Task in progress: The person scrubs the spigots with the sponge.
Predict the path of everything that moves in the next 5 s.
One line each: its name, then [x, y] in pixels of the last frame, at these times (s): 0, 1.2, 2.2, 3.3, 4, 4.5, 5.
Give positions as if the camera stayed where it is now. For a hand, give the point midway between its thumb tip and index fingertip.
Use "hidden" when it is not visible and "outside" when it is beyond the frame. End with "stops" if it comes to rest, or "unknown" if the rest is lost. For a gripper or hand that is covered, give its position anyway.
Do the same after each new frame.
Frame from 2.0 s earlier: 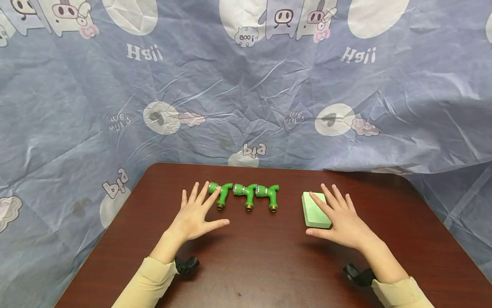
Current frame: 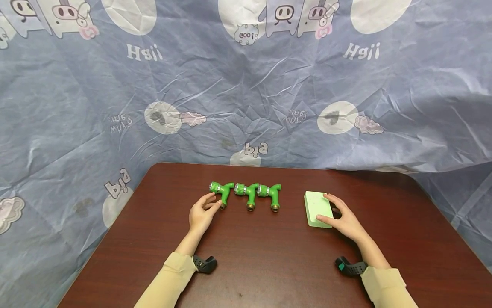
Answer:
green spigot: [224, 191] [223, 190] [219, 189] [221, 187] [232, 179] [250, 176] [259, 181]
light green sponge: [318, 210] [321, 208] [323, 207] [323, 206] [319, 193] [309, 185] [304, 190]
left hand: [223, 197] [225, 201] [221, 199] [221, 194] [229, 189] [242, 185] [250, 192]
right hand: [327, 206] [325, 208] [329, 205] [328, 205] [326, 193] [317, 187] [312, 193]

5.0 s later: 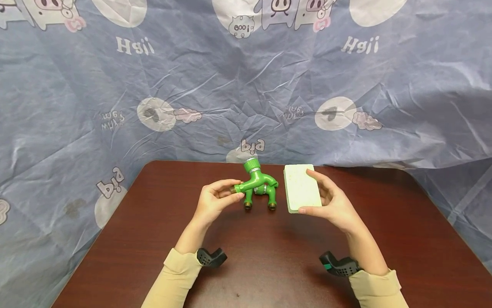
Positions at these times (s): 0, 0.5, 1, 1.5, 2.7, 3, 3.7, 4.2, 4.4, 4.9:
green spigot: [256, 180] [262, 187] [263, 187] [266, 190] [263, 191] [257, 194] [252, 196] [265, 196] [269, 193] [270, 194]
light green sponge: [302, 188] [302, 189] [302, 192] [297, 195] [295, 206] [287, 205] [281, 205] [290, 195] [297, 190] [300, 190]
left hand: [246, 190] [252, 195] [252, 195] [255, 197] [256, 198] [257, 198] stops
right hand: [310, 191] [311, 193] [312, 197] [306, 200] [305, 209] [297, 210] [291, 209] [300, 198] [307, 195] [311, 194]

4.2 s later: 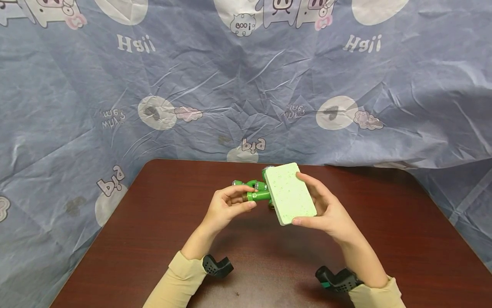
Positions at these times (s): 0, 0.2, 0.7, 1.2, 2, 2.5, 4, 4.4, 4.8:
light green sponge: [291, 194] [298, 189] [301, 189] [292, 194] [301, 190] [287, 199] [295, 191] stops
right hand: [301, 197] [308, 194] [311, 193] [302, 198] [313, 195] [298, 203] [305, 196] stops

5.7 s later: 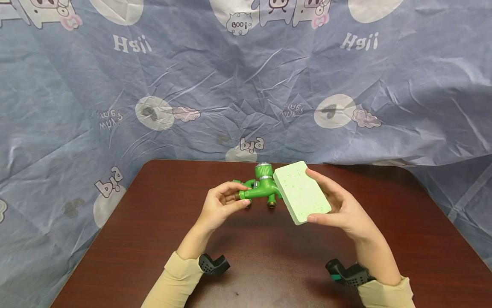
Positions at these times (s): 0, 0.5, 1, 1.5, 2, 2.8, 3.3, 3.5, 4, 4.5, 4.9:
green spigot: [265, 187] [269, 190] [268, 190] [269, 192] [269, 193] [272, 194] stops
light green sponge: [302, 192] [309, 191] [309, 192] [306, 192] [307, 190] [308, 186] [298, 188] stops
right hand: [314, 195] [321, 193] [320, 194] [319, 194] [318, 192] [318, 187] [308, 190] [308, 191] [308, 189] stops

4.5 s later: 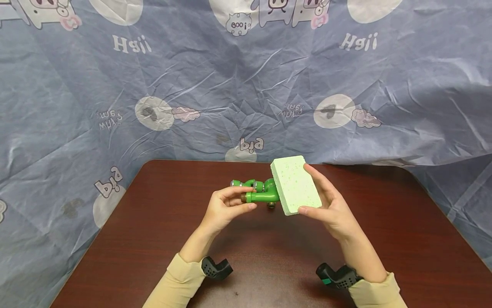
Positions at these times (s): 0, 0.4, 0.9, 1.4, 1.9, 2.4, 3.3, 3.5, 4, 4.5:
green spigot: [271, 195] [271, 196] [271, 198] [269, 196] [266, 193] [263, 189] [255, 190] [250, 191] [255, 190] [255, 191]
light green sponge: [296, 185] [296, 184] [296, 184] [300, 185] [299, 190] [300, 188] [284, 198] stops
left hand: [259, 199] [259, 200] [259, 199] [256, 196] [253, 193] [250, 190] [252, 191] stops
right hand: [308, 188] [308, 187] [308, 186] [311, 188] [310, 192] [310, 192] [294, 202] [290, 205] stops

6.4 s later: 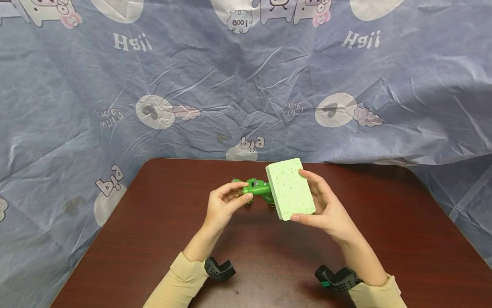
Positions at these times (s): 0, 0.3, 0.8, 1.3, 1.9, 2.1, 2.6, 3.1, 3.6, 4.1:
light green sponge: [291, 189] [290, 190] [291, 189] [292, 189] [293, 188] [293, 188] [293, 188] [299, 190] [302, 197] [296, 196]

